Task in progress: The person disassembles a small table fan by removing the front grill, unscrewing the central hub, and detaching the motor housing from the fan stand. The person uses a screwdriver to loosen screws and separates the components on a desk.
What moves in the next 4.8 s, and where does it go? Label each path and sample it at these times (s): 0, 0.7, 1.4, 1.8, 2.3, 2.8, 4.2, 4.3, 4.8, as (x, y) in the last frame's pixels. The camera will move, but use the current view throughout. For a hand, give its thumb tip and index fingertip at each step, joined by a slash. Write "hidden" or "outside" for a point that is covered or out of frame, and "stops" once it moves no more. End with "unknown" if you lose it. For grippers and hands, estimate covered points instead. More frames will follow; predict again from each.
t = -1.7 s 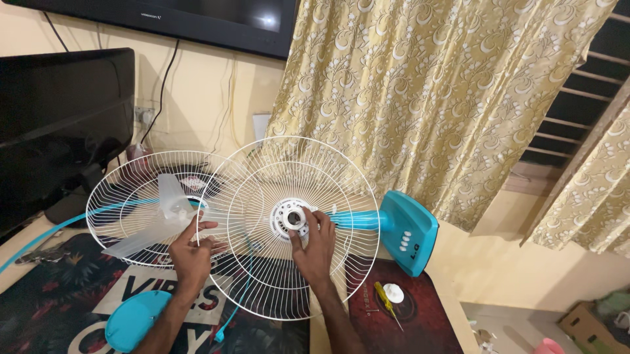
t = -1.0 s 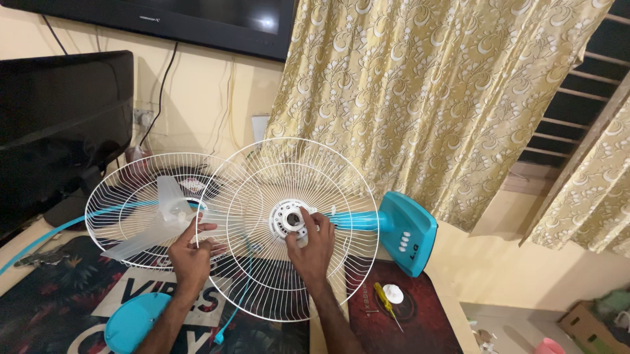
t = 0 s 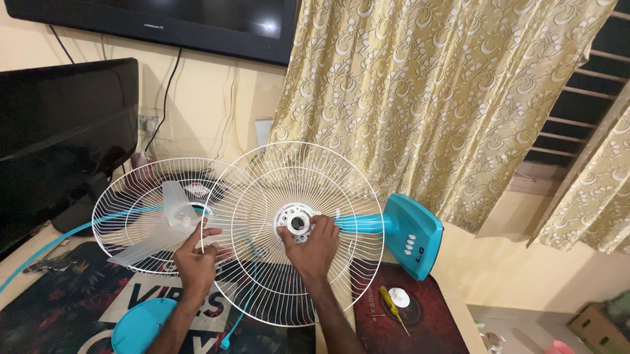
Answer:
left hand: (214, 246)/(207, 216) (214, 246)/(206, 216) (213, 246)/(206, 214) (214, 245)/(207, 215) (234, 228)/(219, 206) (285, 240)/(289, 212) (283, 244)/(290, 214) (282, 244)/(289, 215) (283, 244)/(284, 217)
right hand: (280, 230)/(312, 221) (281, 231)/(314, 220) (283, 230)/(314, 218) (289, 235)/(308, 217) (285, 234)/(313, 219) (285, 234)/(312, 220) (307, 236)/(314, 226) (307, 236)/(310, 230) (304, 241)/(320, 217)

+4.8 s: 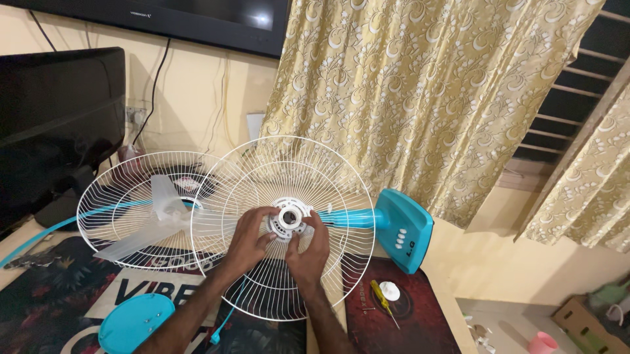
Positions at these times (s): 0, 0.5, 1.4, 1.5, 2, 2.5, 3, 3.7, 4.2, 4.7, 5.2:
right hand: (296, 235)/(313, 211) (291, 234)/(313, 212) (290, 231)/(309, 215) (291, 231)/(310, 215) (291, 235)/(311, 213) (284, 237)/(312, 209) (279, 240)/(308, 211) (274, 238)/(307, 208) (283, 234)/(315, 207) (282, 236)/(304, 213) (280, 228)/(293, 201)

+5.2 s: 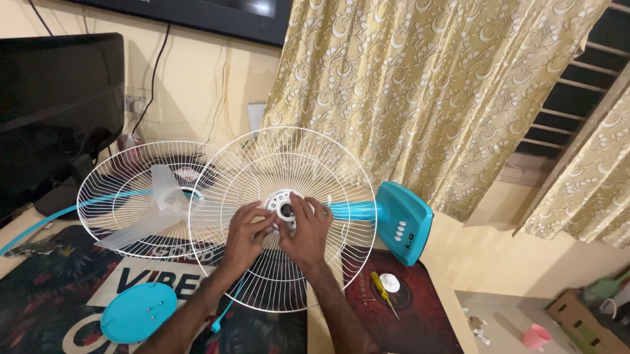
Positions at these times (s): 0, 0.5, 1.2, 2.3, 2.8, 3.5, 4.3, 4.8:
left hand: (270, 230)/(277, 214) (290, 239)/(272, 194) (290, 242)/(272, 197) (289, 241)/(272, 195) (290, 241)/(272, 196) (290, 242)/(271, 196) (289, 242)/(271, 196) (289, 240)/(276, 195)
right hand: (280, 219)/(292, 192) (278, 215)/(295, 193) (280, 216)/(290, 193) (290, 223)/(301, 180) (286, 223)/(301, 183) (276, 217)/(304, 185) (280, 216)/(299, 186) (283, 224)/(303, 193)

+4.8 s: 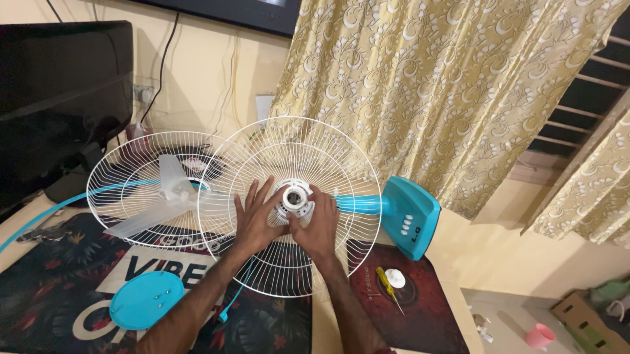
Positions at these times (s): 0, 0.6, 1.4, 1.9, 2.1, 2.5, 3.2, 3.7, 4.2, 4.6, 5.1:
white plastic ring nut: (294, 198) (295, 198) (295, 197) (294, 197) (295, 198) (295, 195) (295, 198) (295, 198) (294, 198) (316, 195) (396, 236)
left hand: (296, 232)/(284, 186) (297, 234)/(284, 185) (296, 234)/(285, 187) (295, 234)/(282, 182) (296, 235)/(288, 187) (295, 230)/(283, 191) (291, 215)/(283, 195) stops
right hand: (291, 216)/(312, 186) (300, 212)/(309, 200) (292, 222)/(306, 191) (286, 213)/(306, 196) (288, 212)/(306, 194) (297, 210)/(302, 185) (308, 206)/(301, 187) (299, 211)/(302, 189) (297, 212)/(300, 185) (309, 210)/(321, 185) (389, 242)/(406, 227)

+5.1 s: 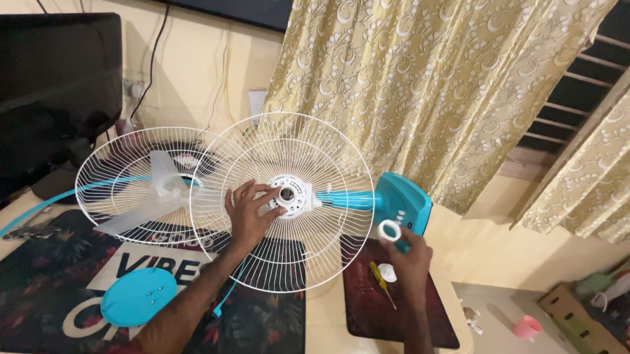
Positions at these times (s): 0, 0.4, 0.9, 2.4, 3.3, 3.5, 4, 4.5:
white plastic ring nut: (389, 231) (358, 264) stops
left hand: (285, 212)/(280, 192) (285, 213)/(281, 193) (286, 214)/(281, 193) (279, 215)/(274, 190) (276, 215)/(269, 184) (276, 218)/(267, 189) (218, 187)/(194, 169) (214, 197)/(206, 194)
right hand: (383, 237)/(399, 223) (356, 275)/(365, 258) (378, 242)/(384, 233) (290, 219)/(300, 197) (369, 217)/(368, 218) (351, 221)/(366, 214) (359, 225)/(358, 222) (341, 216)/(336, 209)

